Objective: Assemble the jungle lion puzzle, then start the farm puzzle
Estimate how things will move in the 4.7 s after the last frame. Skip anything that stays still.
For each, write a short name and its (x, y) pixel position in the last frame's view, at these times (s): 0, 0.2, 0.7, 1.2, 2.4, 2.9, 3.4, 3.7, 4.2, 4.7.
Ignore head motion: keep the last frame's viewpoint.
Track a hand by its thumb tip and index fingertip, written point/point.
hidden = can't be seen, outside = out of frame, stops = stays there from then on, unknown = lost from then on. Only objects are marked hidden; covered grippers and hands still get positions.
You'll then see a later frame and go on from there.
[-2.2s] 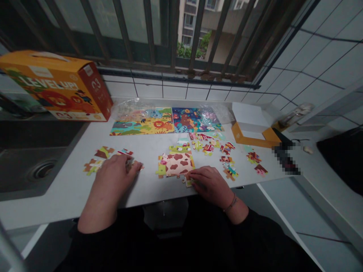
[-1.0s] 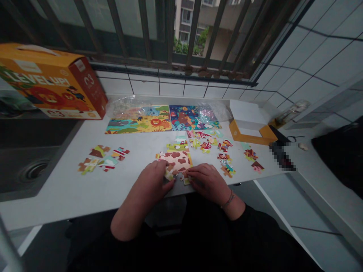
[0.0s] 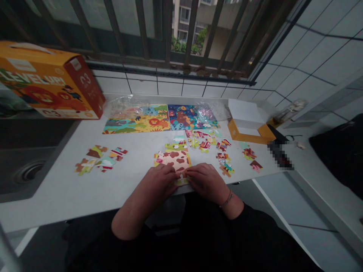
teal and brown puzzle piece: (227, 170) (227, 170) (227, 170) (227, 170) (227, 170) (227, 170) (227, 170) (226, 166) (229, 170) (239, 168)
left hand: (173, 185)/(180, 179) (173, 184)/(180, 181) (173, 184)/(177, 185) (140, 165)/(143, 157) (139, 156)/(136, 155) (157, 163)/(156, 157) (158, 164)/(158, 158) (155, 162)/(157, 158) stops
right hand: (190, 180)/(185, 175) (190, 181)/(185, 175) (190, 180)/(185, 175) (190, 181)/(185, 175) (198, 155)/(195, 151) unknown

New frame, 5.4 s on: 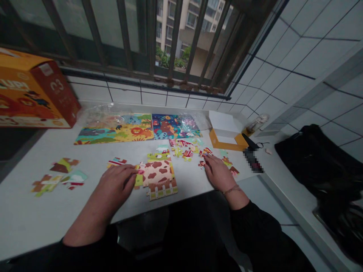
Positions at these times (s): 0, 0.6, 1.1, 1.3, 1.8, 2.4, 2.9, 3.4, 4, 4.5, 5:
brown and green puzzle piece with fence: (46, 185) (46, 185) (46, 185) (46, 185) (41, 186) (70, 185) (95, 180) hidden hidden (89, 179) (89, 179)
pale blue puzzle piece with red roof edge: (75, 179) (75, 179) (75, 179) (75, 179) (75, 179) (75, 179) (75, 179) (117, 182) (113, 170) stops
left hand: (135, 176)/(137, 175) (120, 174)/(127, 170) (104, 175)/(115, 164) (90, 177)/(100, 161) (23, 191)/(40, 178) (77, 184)/(78, 178) (94, 185)/(95, 178) (115, 188)/(120, 182) (100, 178)/(100, 171) (76, 181)/(80, 170) (86, 176)/(91, 171)
right hand: (205, 166)/(203, 159) (173, 149)/(172, 145) (181, 173)/(178, 173) (184, 185)/(188, 192) stops

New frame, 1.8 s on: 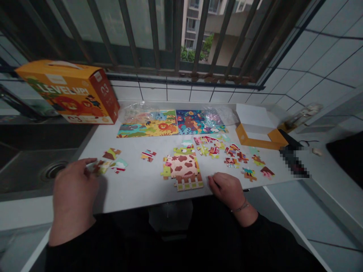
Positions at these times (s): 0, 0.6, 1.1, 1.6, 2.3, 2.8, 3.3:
brown and green puzzle piece with fence: (99, 167) (116, 168) (133, 166) hidden hidden (129, 164) (129, 164)
pale blue puzzle piece with red roof edge: (119, 165) (119, 165) (119, 165) (151, 169) (146, 159) stops
left hand: (89, 169)/(97, 160) (121, 167)/(121, 163) (133, 169)/(133, 164) (148, 174)/(152, 169) (137, 164)/(136, 159) (119, 165)/(122, 157) (126, 162)/(129, 158)

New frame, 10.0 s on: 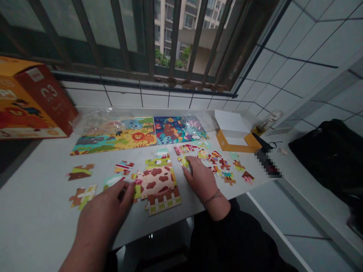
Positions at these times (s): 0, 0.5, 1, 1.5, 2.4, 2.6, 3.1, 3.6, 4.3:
lime green puzzle piece with white markings: (184, 161) (185, 165) (168, 159) (145, 165) (147, 163) stops
left hand: (132, 185)/(129, 194) (153, 194)/(154, 186) (153, 196)/(156, 189) (157, 200)/(159, 189) (155, 198)/(155, 190) (158, 201)/(156, 190) (159, 210)/(159, 185) (158, 199)/(155, 182) (155, 195)/(154, 183)
right hand: (185, 167)/(185, 158) (185, 170)/(186, 160) (170, 164)/(167, 153) (145, 164)/(139, 162) (148, 159)/(149, 160) (195, 154)/(194, 155) (211, 192)/(207, 193) (196, 195)/(196, 198) (195, 194)/(197, 198)

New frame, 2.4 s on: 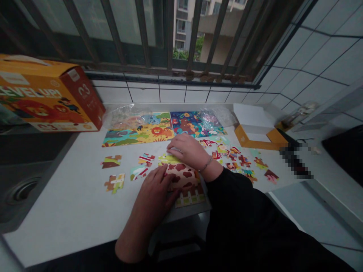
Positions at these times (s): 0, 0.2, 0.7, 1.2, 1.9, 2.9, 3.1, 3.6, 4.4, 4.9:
left hand: (176, 188)/(176, 182) (179, 191)/(176, 181) (180, 200)/(179, 177) (179, 190)/(175, 174) (176, 186)/(173, 175) stops
right hand: (169, 152)/(169, 153) (218, 148)/(216, 149) (232, 188)/(227, 188) (215, 189)/(214, 192) (214, 188)/(215, 192) (214, 188)/(216, 193) (215, 189)/(216, 193) (214, 189)/(216, 193) (228, 164)/(231, 156) (218, 173)/(217, 160)

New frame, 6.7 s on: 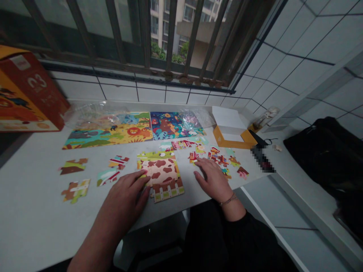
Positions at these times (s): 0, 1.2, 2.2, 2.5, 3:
mint green puzzle piece: (201, 141) (194, 139) (198, 142) stops
left hand: (148, 188)/(149, 179) (148, 191)/(149, 193) (144, 201)/(157, 199) stops
right hand: (196, 172)/(194, 164) (193, 145)/(197, 142) (202, 148)/(199, 138) (203, 147)/(202, 137) (205, 147)/(203, 136)

